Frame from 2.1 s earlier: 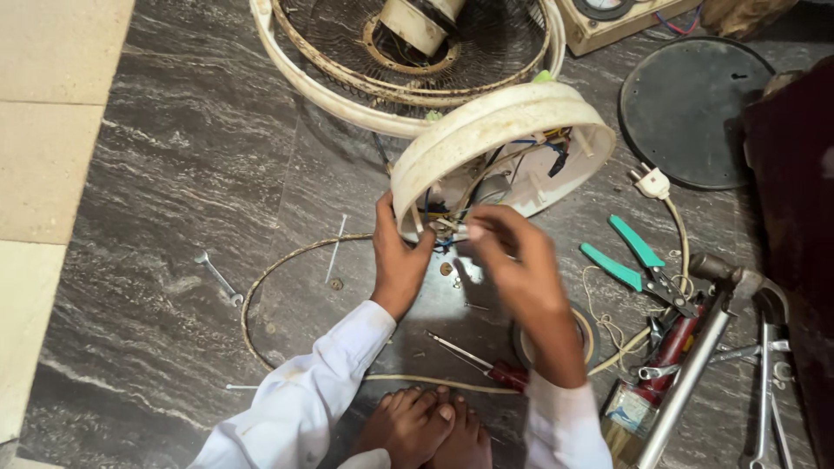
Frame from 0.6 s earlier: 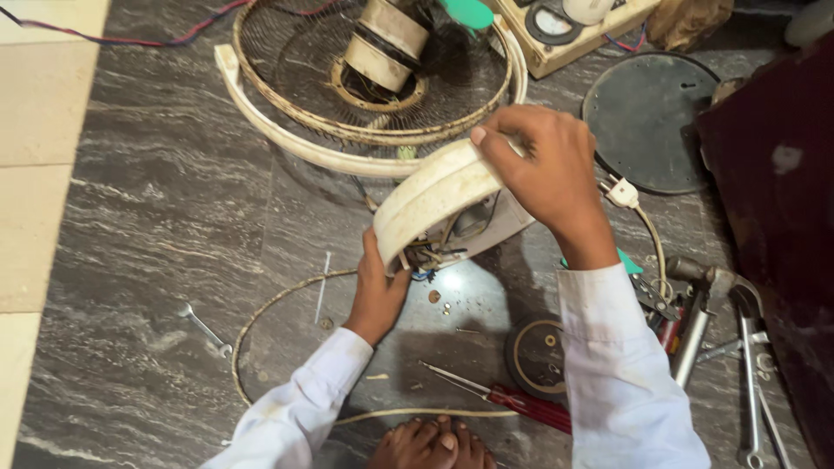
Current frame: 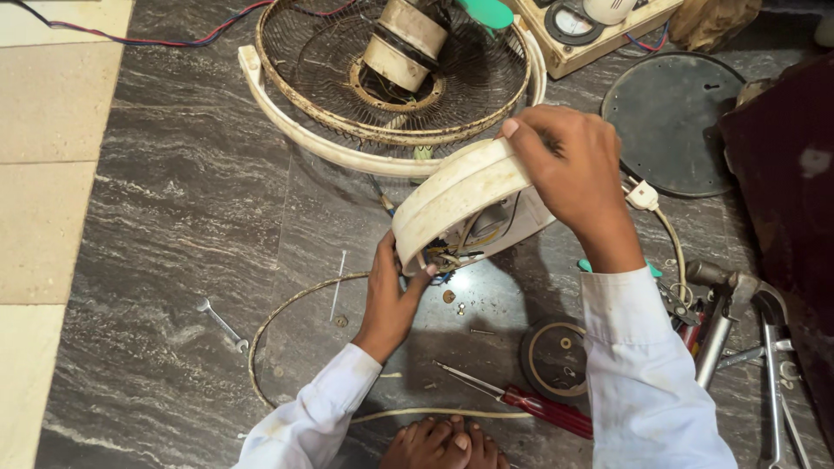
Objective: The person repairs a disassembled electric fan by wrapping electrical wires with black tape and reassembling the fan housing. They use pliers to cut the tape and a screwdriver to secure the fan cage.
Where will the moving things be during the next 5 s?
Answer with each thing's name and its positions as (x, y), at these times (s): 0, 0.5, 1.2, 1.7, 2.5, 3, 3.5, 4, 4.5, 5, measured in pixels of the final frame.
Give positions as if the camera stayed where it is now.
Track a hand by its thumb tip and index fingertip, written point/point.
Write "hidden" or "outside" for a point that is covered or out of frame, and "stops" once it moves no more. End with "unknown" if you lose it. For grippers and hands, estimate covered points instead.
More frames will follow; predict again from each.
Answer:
table fan body with white base and rusty wire cage: (427, 133) (428, 130) (427, 134) (427, 142) (441, 146) (478, 168) (514, 206) (506, 209) (486, 233) (442, 237)
fan motor with green blades: (410, 39) (410, 39) (410, 39) (410, 39) (435, 60) (500, 50) (592, 58) (699, 85) (708, 224) (643, 240)
left hand: (433, 266)/(399, 225) (419, 266)/(403, 222) (440, 272)/(402, 223) (402, 274)/(377, 230) (301, 52)/(281, 59) outside outside (542, 32)/(503, 17) (420, 168)/(354, 119) (359, 313)/(283, 231)
right hand: (511, 123)/(515, 130) (512, 137)/(516, 135) (518, 125)/(515, 131) (519, 123)/(514, 134) (582, 175)/(555, 173) (617, 258)/(574, 236) (633, 325)/(583, 289) (612, 367)/(571, 322) (710, 301)/(652, 244) (730, 300)/(680, 264)

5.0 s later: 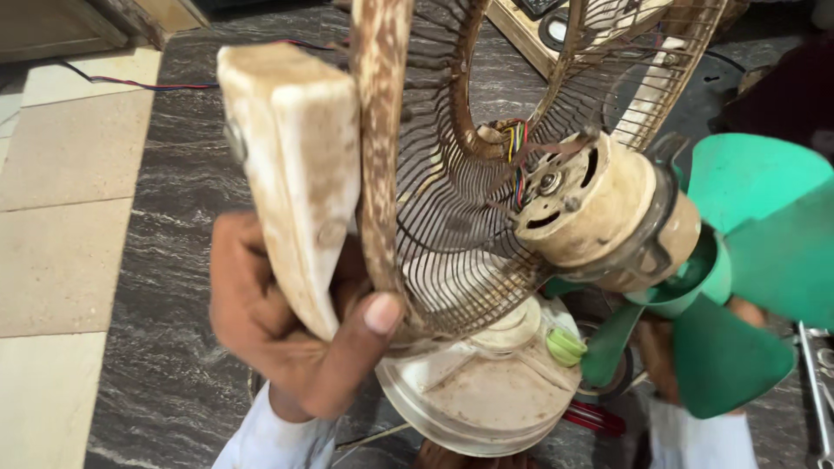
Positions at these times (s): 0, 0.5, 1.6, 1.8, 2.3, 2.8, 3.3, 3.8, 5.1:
table fan body with white base and rusty wire cage: (450, 228) (479, 229) (518, 159) (501, 151) (507, 155) (555, 154) (549, 202) (490, 182) (414, 154)
fan motor with green blades: (658, 234) (680, 244) (685, 111) (678, 80) (693, 77) (681, 60) (618, 76) (585, 78) (484, 71)
left hand: (378, 298)/(306, 234) (409, 339)/(334, 260) (479, 290)/(441, 249) (484, 300)/(453, 257) (373, 20)/(380, 18) (485, 58)/(522, 65) (453, 54)/(494, 67) (368, 46)/(449, 37) (355, 93)/(363, 71)
right hand: (752, 286)/(697, 254) (776, 298)/(716, 270) (813, 115)/(739, 109) (826, 101)/(746, 94) (824, 85)/(773, 56) (820, 103)/(785, 74) (806, 85)/(764, 63) (736, 48)/(698, 29) (592, 17)/outside

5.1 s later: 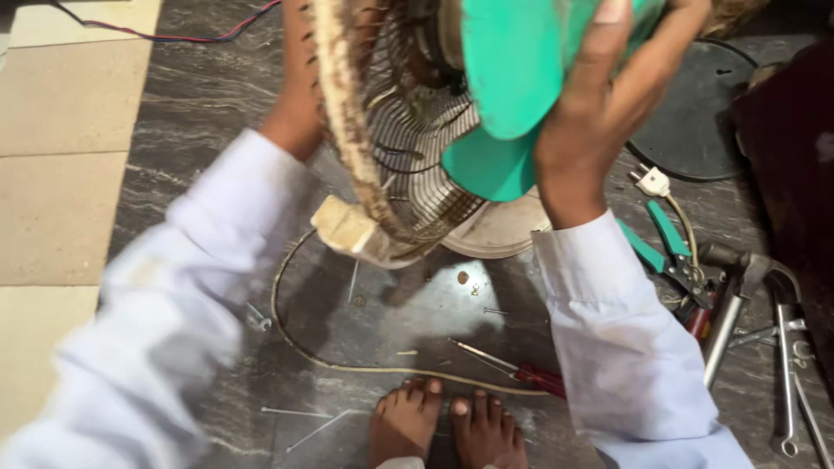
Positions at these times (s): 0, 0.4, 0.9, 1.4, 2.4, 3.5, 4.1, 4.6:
table fan body with white base and rusty wire cage: (424, 137) (395, 142) (383, 159) (366, 145) (328, 128) (405, 141) (420, 142) (428, 146)
fan motor with green blades: (502, 59) (477, 67) (460, 79) (459, 60) (367, 57) (462, 98) (482, 97) (503, 97)
left hand: (368, 69)/(376, 47) (426, 400)/(425, 379) (425, 410)/(422, 386) (429, 408)/(428, 383) (433, 408)/(421, 394) (484, 441)/(487, 435) (486, 419)/(479, 421) (482, 431)/(479, 430)
right hand: (616, 13)/outside (609, 4)/outside (615, 43)/(624, 9) (602, 201)/(625, 181) (458, 213)/(525, 180) (526, 266)/(534, 257) (449, 344)/(448, 342) (459, 342)/(452, 337)

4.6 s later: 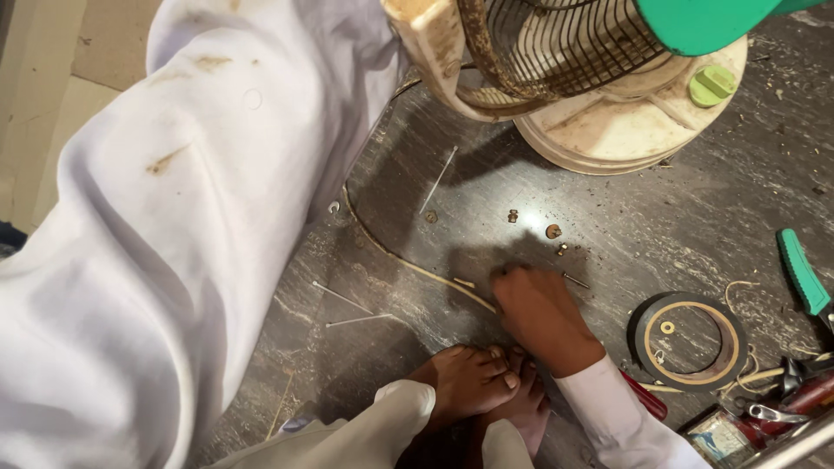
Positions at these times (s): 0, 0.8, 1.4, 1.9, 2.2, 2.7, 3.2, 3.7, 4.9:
table fan body with white base and rusty wire cage: (567, 63) (543, 32) outside outside outside outside outside outside outside
fan motor with green blades: (704, 18) outside outside outside outside outside outside outside outside
small metal screw: hidden (676, 158) hidden outside outside outside hidden hidden hidden
left hand: (502, 385)/(499, 383) (514, 392)/(520, 376) outside outside outside outside outside outside outside
right hand: (513, 300)/(509, 292) (688, 164)/(692, 139) unknown

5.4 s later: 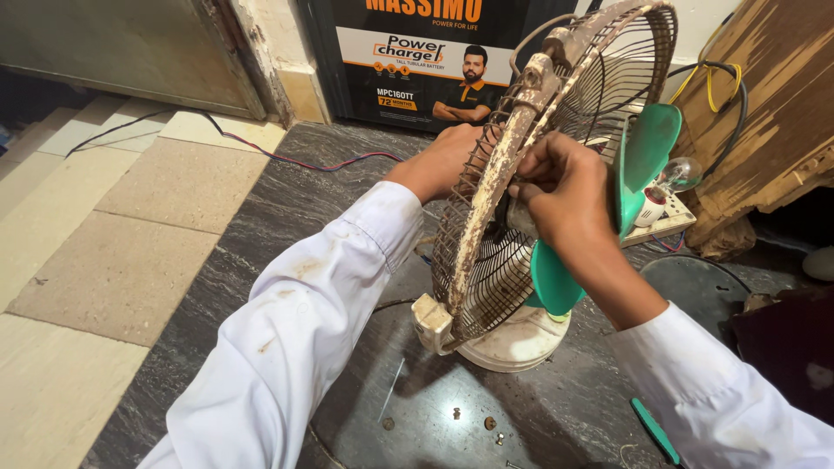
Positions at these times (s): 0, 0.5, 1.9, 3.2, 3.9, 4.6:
table fan body with white base and rusty wire cage: (521, 202) (523, 203) (582, 232) (594, 251) (607, 256) (656, 282)
fan motor with green blades: (571, 206) (570, 203) (583, 192) (554, 222) (549, 228) (581, 243)
left hand: (496, 177)/(503, 149) (497, 186)/(502, 149) (506, 212)/(514, 173) (508, 254)/(495, 178) (524, 258)/(481, 228) (545, 270)/(489, 239)
right hand: (520, 188)/(527, 172) (519, 181)/(526, 160) (567, 203)/(555, 196) (567, 240)/(559, 229) (596, 257)/(575, 235) (626, 279)/(614, 259)

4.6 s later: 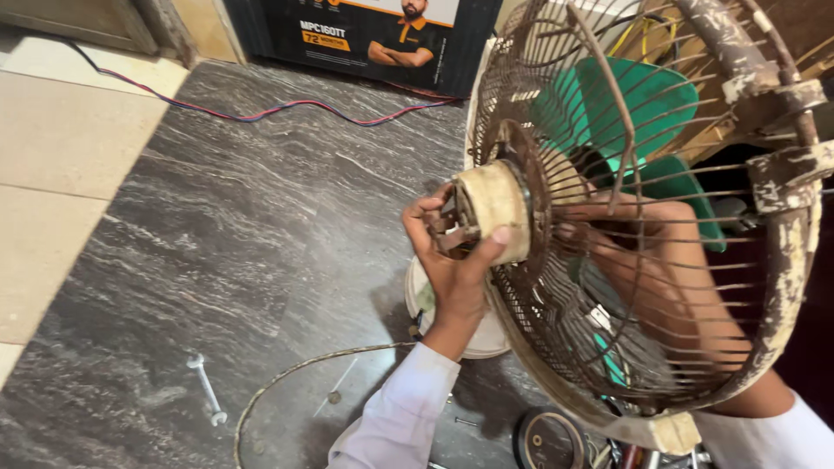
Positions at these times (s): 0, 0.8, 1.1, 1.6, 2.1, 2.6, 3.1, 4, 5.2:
table fan body with white base and rusty wire cage: (606, 241) (587, 236) (586, 230) (583, 236) (586, 235) (585, 233) (590, 230) (582, 231) (579, 232)
fan motor with green blades: (534, 202) (525, 207) (517, 205) (515, 212) (514, 211) (515, 207) stops
left hand: (498, 232)/(438, 199) (493, 237)/(427, 199) (483, 235)/(417, 201) (485, 243)/(414, 206) (480, 245)/(412, 206) (485, 244)/(420, 196) (498, 251)/(448, 193) (485, 253)/(444, 193) (493, 247)/(448, 191)
right hand: (577, 239)/(566, 219) (589, 238)/(570, 217) (582, 241)/(565, 217) (576, 242)/(563, 219) (573, 240)/(561, 224) (571, 243)/(566, 224) (580, 242)/(577, 222) (582, 275)/(551, 229) (547, 247)/(537, 223)

